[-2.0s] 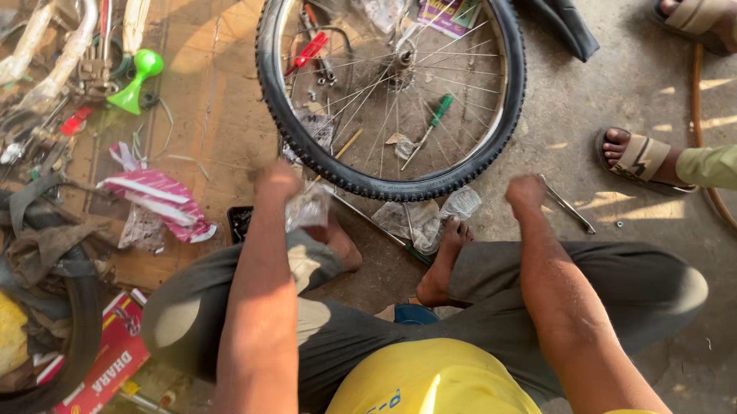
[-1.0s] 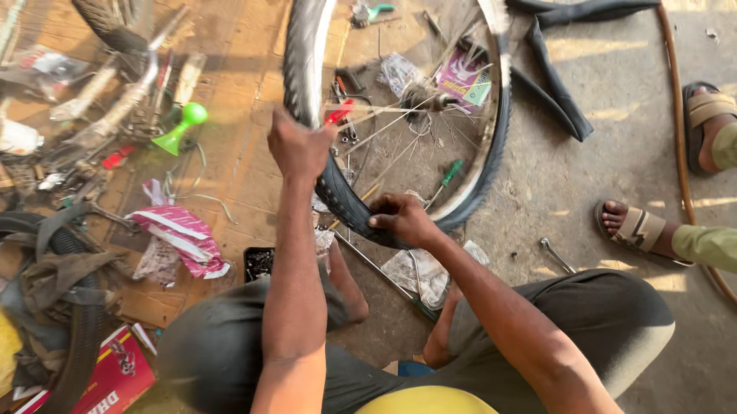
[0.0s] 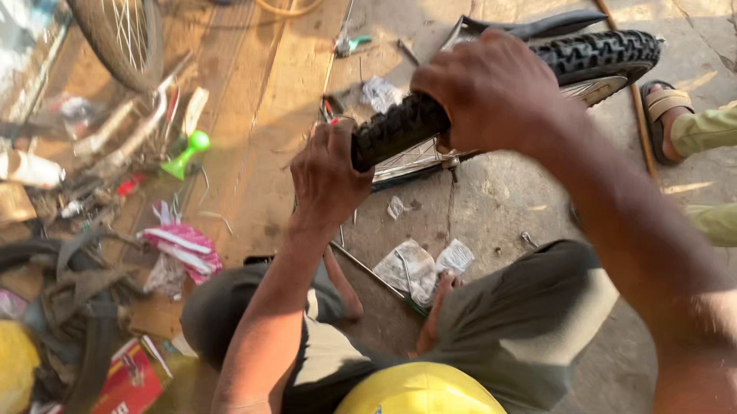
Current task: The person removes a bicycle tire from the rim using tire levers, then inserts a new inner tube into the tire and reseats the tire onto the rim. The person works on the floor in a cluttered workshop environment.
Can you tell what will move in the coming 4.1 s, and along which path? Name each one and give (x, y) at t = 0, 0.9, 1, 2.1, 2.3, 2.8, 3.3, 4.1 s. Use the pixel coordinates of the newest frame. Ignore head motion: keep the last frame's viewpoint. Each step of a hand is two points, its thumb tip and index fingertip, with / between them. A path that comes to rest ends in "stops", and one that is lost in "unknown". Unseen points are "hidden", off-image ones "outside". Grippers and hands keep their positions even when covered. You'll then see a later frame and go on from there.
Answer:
bicycle wheel with black knobby tire: (461, 115) (454, 111) (440, 126) (432, 103) (431, 108) (446, 126) (438, 144) (417, 133)
left hand: (366, 167)/(350, 137) (353, 135)/(337, 119) (359, 142)/(339, 105) (340, 159)/(315, 138) (343, 151)/(316, 132) (363, 171)/(345, 137) (361, 154)/(322, 119) (323, 170)/(278, 148)
right hand: (442, 136)/(426, 104) (372, 159)/(378, 145) (355, 182)/(356, 167) (333, 188)/(332, 177) (325, 186)/(317, 181) (326, 189)/(324, 189) (329, 194)/(335, 176) (318, 207)/(310, 204)

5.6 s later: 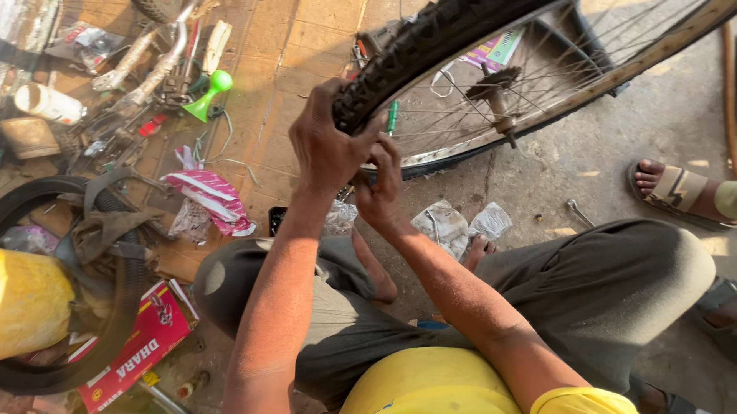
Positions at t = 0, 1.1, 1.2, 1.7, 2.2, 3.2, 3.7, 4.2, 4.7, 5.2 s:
bicycle wheel with black knobby tire: (500, 98) (497, 94) (497, 96) (469, 64) (506, 86) (511, 104) (519, 83) (506, 68) (517, 89) (516, 98)
crumpled white plastic bag: (441, 228) (441, 228) (441, 228) (441, 228) (441, 228) (441, 228) (441, 228) (441, 228) (441, 228) (423, 223)
left hand: (384, 111)/(345, 82) (389, 112)/(345, 61) (386, 108)/(331, 73) (364, 84)/(335, 64) (392, 129)/(379, 87) (395, 90)/(364, 46) (378, 101)/(339, 67) (378, 112)/(363, 81) (375, 108)/(364, 78) (394, 126)/(372, 92)
right hand: (359, 158)/(365, 143) (365, 165)/(364, 164) (371, 153)/(368, 148) (357, 126)/(339, 120) (348, 147)/(356, 132) (352, 174)/(356, 166) (364, 139)/(368, 119) (359, 130)/(353, 133) (355, 165)/(366, 158) (428, 240)/(425, 239)

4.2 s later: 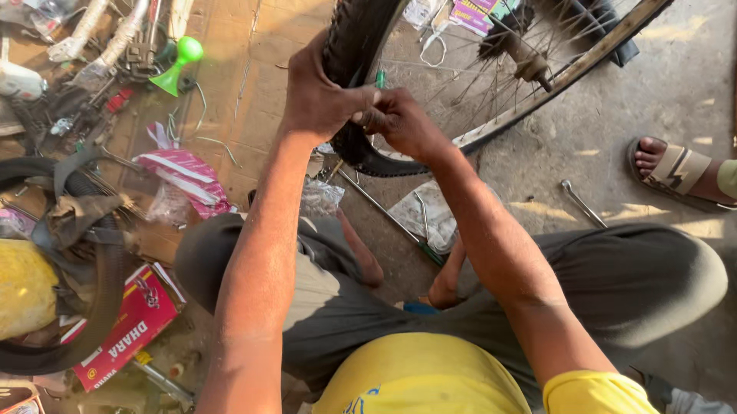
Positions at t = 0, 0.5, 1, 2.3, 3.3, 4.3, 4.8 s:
bicycle wheel with black knobby tire: (516, 46) (528, 70) (527, 80) (534, 76) (543, 86) (564, 98) (555, 100)
metal tire lever: (423, 215) hidden hidden hidden (420, 171) hidden hidden
crumpled white plastic bag: (424, 216) (424, 216) (418, 207) (411, 230) (416, 253) stops
left hand: (375, 94)/(359, 58) (373, 89)/(360, 55) (393, 109)/(369, 71) (384, 95)/(360, 79) (387, 91)/(363, 80) (418, 119)/(396, 100) (410, 106)/(387, 90)
right hand: (355, 113)/(348, 116) (350, 150)/(362, 143) (425, 225)/(422, 224) (409, 210)/(408, 207) (409, 158)/(408, 149) (327, 155)/(335, 140) (326, 157)/(321, 154)

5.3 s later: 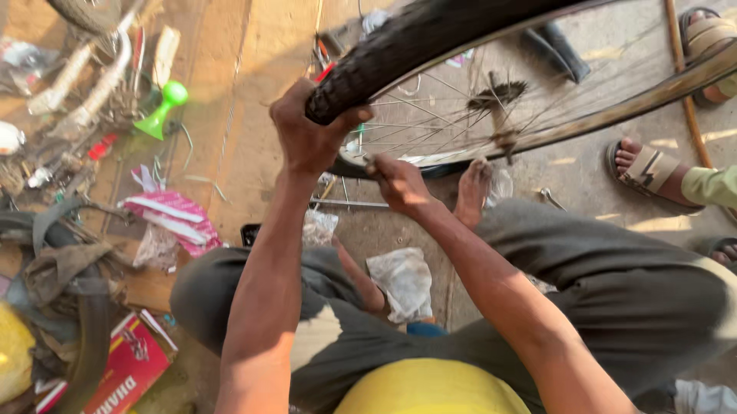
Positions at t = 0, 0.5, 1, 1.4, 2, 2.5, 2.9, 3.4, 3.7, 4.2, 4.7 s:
bicycle wheel with black knobby tire: (504, 103) (502, 91) (500, 101) (499, 104) (510, 99) (519, 88) (505, 95) (506, 97) (512, 90) (485, 63) (520, 111)
metal tire lever: (366, 164) (355, 132) (325, 158) (314, 180) (364, 150) (353, 178) (344, 199) (358, 160) (338, 192) (354, 172) (373, 157)
left hand: (371, 105)/(331, 96) (356, 108)/(326, 88) (352, 119)/(338, 99) (362, 128)/(347, 107) (369, 117)/(351, 102) (412, 117)/(386, 104) (369, 122)/(349, 107) (365, 129)/(346, 108) (388, 114)/(361, 117) (350, 97)/(330, 94) (365, 134)/(339, 116)
right hand: (367, 166)/(367, 156) (367, 149)/(360, 145) (307, 179)/(303, 188) (310, 184)/(313, 190) (374, 155)/(370, 153) (305, 195)/(302, 196) (370, 210)/(358, 209) (381, 168)/(382, 174) (318, 207)/(323, 201) (347, 188)/(357, 188) (383, 165)/(387, 165)

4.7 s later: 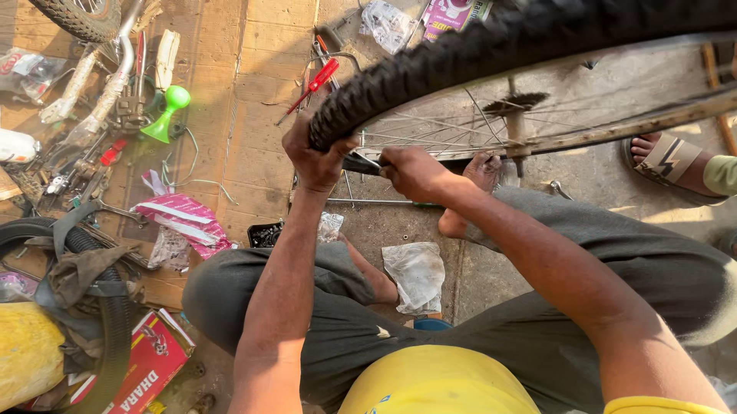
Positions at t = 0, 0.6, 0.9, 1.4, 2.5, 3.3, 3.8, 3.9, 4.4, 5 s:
bicycle wheel with black knobby tire: (515, 109) (518, 112) (526, 115) (525, 105) (524, 120) (537, 127) (534, 124) (541, 133) (520, 98) (510, 107)
metal tire lever: (368, 161) (352, 168) (356, 169) (364, 172) hidden (389, 160) (373, 171) (366, 181) (370, 168) (376, 150)
left hand: (356, 141)/(330, 123) (355, 126)/(339, 117) (368, 129)/(342, 106) (352, 117)/(331, 106) (351, 119)/(343, 104) (368, 141)/(346, 129) (366, 123)/(349, 130) (377, 128)/(364, 120) (377, 126)/(349, 124) (339, 128)/(324, 121)
right hand: (380, 169)/(384, 168) (359, 185)/(354, 182) (331, 182)/(329, 177) (380, 185)/(379, 179) (327, 179)/(329, 189) (416, 177)/(407, 169) (369, 183)/(370, 193) (342, 185)/(343, 191) (319, 198)/(323, 195) (398, 165)/(395, 160)

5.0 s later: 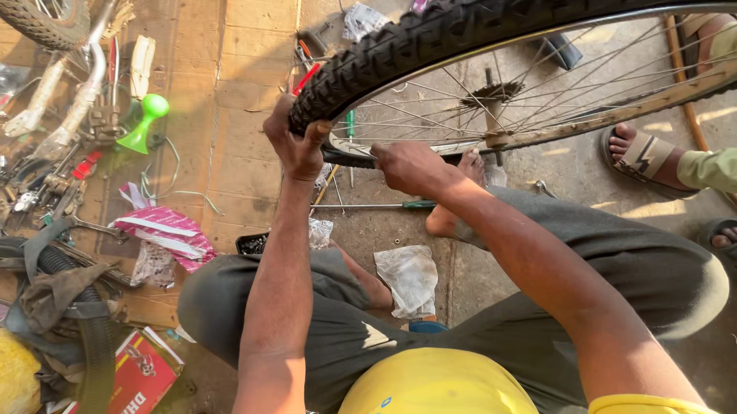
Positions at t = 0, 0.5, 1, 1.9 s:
bicycle wheel with black knobby tire: (495, 101) (495, 107) (502, 77) (496, 94)
left hand: (326, 124)/(309, 118) (337, 134)/(320, 123) (370, 115)/(343, 117) (359, 129)/(328, 121)
right hand: (384, 163)/(381, 157) (380, 159)/(384, 161) (316, 215)/(317, 214) (397, 166)/(395, 163)

